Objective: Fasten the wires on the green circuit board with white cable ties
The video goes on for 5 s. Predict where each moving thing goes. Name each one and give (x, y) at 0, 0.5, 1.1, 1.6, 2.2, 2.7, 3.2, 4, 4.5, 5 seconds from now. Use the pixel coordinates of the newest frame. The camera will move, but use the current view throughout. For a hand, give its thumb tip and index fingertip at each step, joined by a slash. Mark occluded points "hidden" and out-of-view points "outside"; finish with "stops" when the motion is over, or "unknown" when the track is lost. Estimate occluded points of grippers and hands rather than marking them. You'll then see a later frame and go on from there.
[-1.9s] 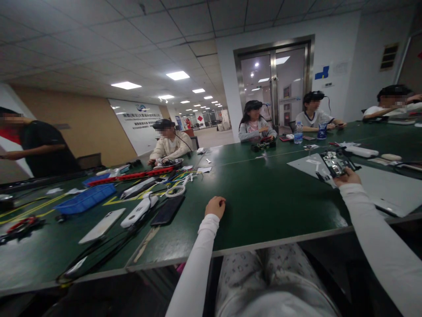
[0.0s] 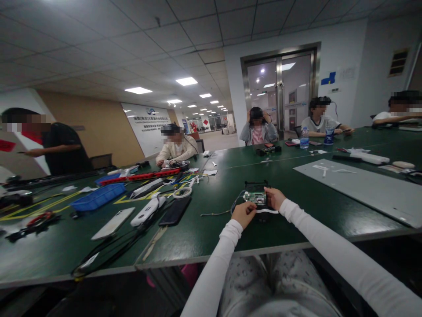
white flat strip: (265, 210) (265, 210) (253, 200) (208, 195) (204, 202) (201, 202) (198, 202) stops
left hand: (255, 212)/(257, 208) (253, 209)/(255, 205) (241, 199)/(240, 195) (200, 200)/(199, 199) (198, 209)/(197, 205) (199, 210)/(198, 206) (201, 211)/(199, 209) (210, 206)/(208, 201) (250, 210)/(246, 196) (252, 210)/(249, 198)
right hand: (264, 189)/(263, 190) (264, 188)/(264, 189) (264, 189)/(266, 190) (264, 189)/(265, 190) (265, 190)/(265, 190) (265, 190)/(266, 190) (265, 190)/(266, 191) (264, 195)/(266, 193) (273, 193)/(275, 187) (307, 186)/(311, 182)

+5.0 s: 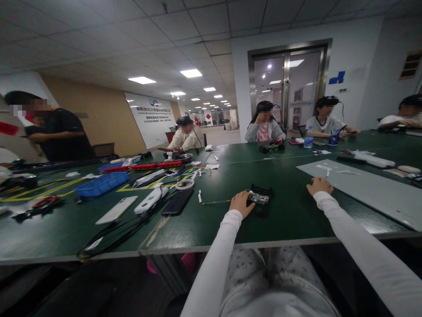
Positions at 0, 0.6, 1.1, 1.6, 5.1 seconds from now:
green circuit board in black frame with wires: (260, 198) (259, 198) (259, 198) hidden (257, 207)
gray metal panel: (371, 188) (371, 188) (369, 189) (362, 193) hidden
right hand: (309, 185)/(313, 181) (323, 187)/(329, 185) (324, 187)/(328, 185) (315, 192)/(316, 190) unknown

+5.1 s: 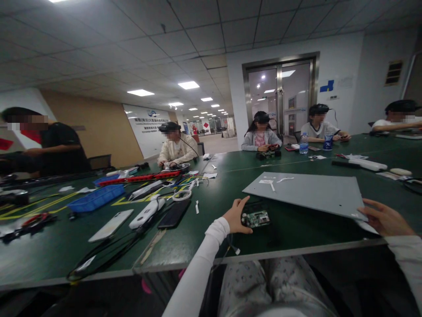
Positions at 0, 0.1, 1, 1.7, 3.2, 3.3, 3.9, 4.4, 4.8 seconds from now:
green circuit board in black frame with wires: (256, 217) (256, 217) (267, 219) (273, 219) (268, 208) (268, 208) (268, 210) (265, 208) (264, 208)
white flat strip: (286, 180) (286, 180) (286, 180) (286, 180) (286, 180) (286, 180) (245, 200) stops
left hand: (251, 235)/(248, 197) (251, 234)/(247, 196) (263, 242)/(253, 199) (268, 241)/(258, 198) (234, 205)/(236, 202) (234, 205)/(236, 202) (237, 208)/(239, 204) (239, 210)/(243, 206) (238, 210)/(242, 206)

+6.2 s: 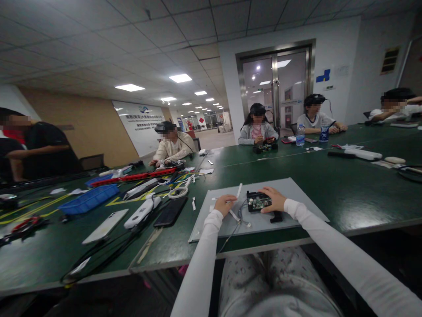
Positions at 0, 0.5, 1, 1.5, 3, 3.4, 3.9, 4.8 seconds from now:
white flat strip: (239, 191) (239, 188) (242, 195) (253, 203) (273, 211) (274, 208) (274, 213) (273, 209)
left hand: (233, 202)/(238, 200) (233, 200)/(238, 198) (239, 202)/(240, 194) (247, 211)/(250, 201) (243, 209)/(248, 204) (243, 210)/(249, 204) (243, 210)/(249, 204) (266, 220)/(270, 212)
right hand: (264, 212)/(259, 191) (263, 212)/(259, 190) (260, 201)/(255, 190) (262, 197)/(258, 197) (281, 207)/(282, 206) (280, 208)/(282, 207) (282, 206)/(281, 204) (284, 204)/(282, 203)

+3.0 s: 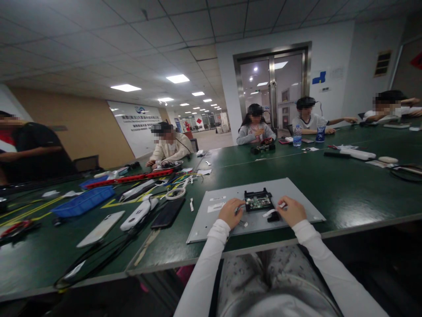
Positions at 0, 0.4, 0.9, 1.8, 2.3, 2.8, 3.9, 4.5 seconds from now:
left hand: (241, 210)/(246, 204) (241, 210)/(247, 205) (241, 210)/(247, 205) (264, 220)/(267, 212) (272, 224)/(271, 216) (272, 225)/(270, 217) stops

